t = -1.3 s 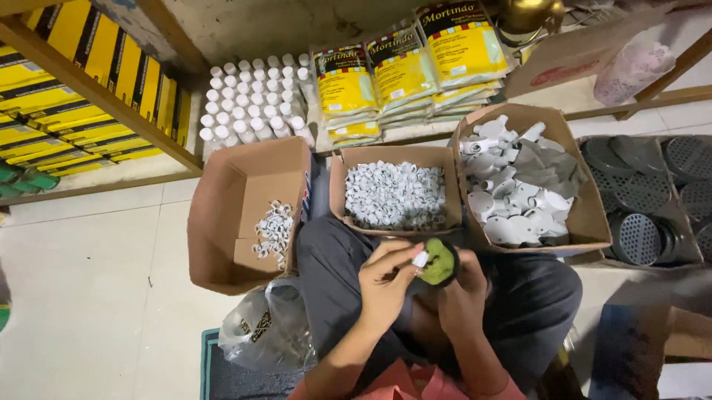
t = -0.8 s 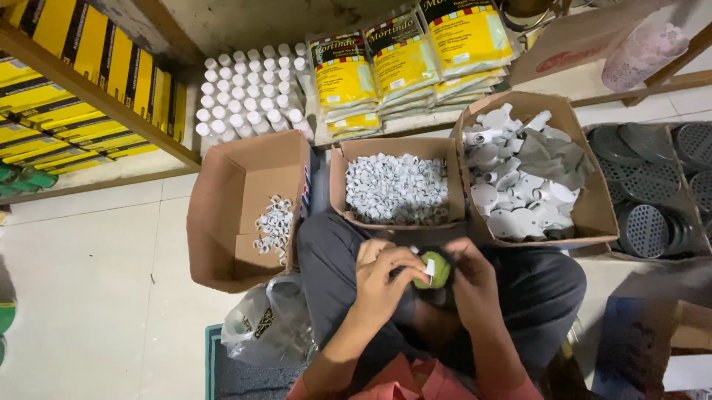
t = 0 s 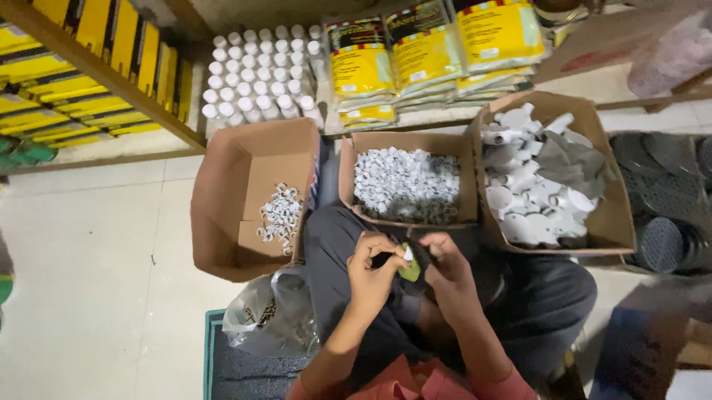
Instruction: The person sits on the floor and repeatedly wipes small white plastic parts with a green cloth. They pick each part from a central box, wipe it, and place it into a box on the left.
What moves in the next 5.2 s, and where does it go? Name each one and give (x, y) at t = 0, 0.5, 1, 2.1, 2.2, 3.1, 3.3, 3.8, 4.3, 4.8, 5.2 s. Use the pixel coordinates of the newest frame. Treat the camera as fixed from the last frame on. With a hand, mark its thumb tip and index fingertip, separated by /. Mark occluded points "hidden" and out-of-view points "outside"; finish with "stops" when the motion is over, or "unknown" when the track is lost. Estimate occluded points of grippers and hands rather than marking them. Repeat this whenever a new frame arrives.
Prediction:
green cloth with black edge: (412, 266) (362, 241) (361, 235) (477, 242) (476, 238) (460, 252) (456, 266) (463, 274) (452, 274) (456, 267) (446, 270)
small white plastic clip: (407, 254) (311, 232) hidden hidden hidden hidden hidden hidden hidden hidden hidden
small white plastic clip: hidden hidden hidden hidden hidden (464, 236) (460, 253) (464, 263) (446, 259) (440, 257) (448, 265)
left hand: (408, 252)/(395, 248) (314, 240)/(304, 238) (282, 232)/(278, 222) (413, 183)/(412, 171) (412, 182)/(411, 173) (445, 251)/(459, 236) (437, 255)/(447, 240) (447, 271)/(469, 265) (438, 265)/(442, 254) (436, 262)/(438, 262) (436, 264)/(441, 275)
right hand: (423, 269)/(421, 248) (359, 223)/(358, 208) (360, 215)/(353, 224) (479, 229)/(469, 234) (479, 224)/(470, 229) (453, 254)/(452, 233) (455, 260)/(447, 251) (465, 259)/(448, 252) (439, 270)/(449, 263) (455, 269)/(448, 263) (440, 269)/(436, 252)

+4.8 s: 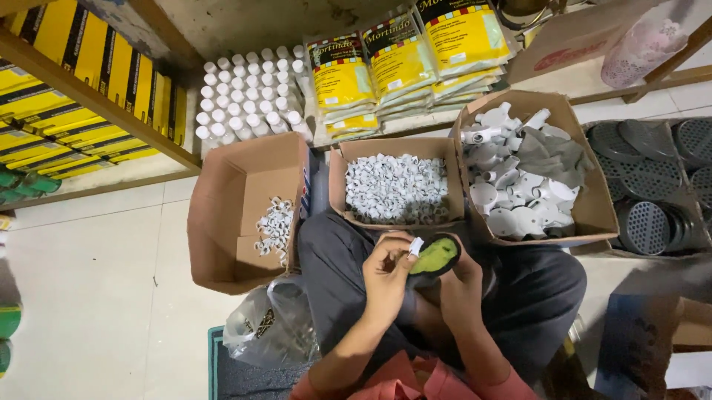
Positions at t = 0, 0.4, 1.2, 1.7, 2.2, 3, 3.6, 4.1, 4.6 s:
green cloth with black edge: (435, 256) (425, 259) (424, 265) (421, 263) (394, 251) (325, 239) (467, 234) (471, 239) (464, 239)
small white plastic clip: (416, 246) (423, 252) (421, 261) (416, 256) (382, 254) hidden hidden hidden hidden
left hand: (412, 250)/(415, 250) (412, 252)/(416, 261) (409, 250)/(413, 260) (407, 251)/(409, 263) (374, 249)/(380, 261) (266, 243)/(265, 243) (375, 185)/(373, 184) (390, 206)/(392, 196) (389, 189)/(390, 178)
right hand: (435, 257)/(426, 252) (419, 258)/(415, 242) (429, 272)/(422, 247) (425, 265)/(418, 253) (400, 249)/(388, 245) (321, 245)/(312, 225) (431, 235)/(427, 222) (443, 226)/(439, 221) (447, 224)/(440, 223)

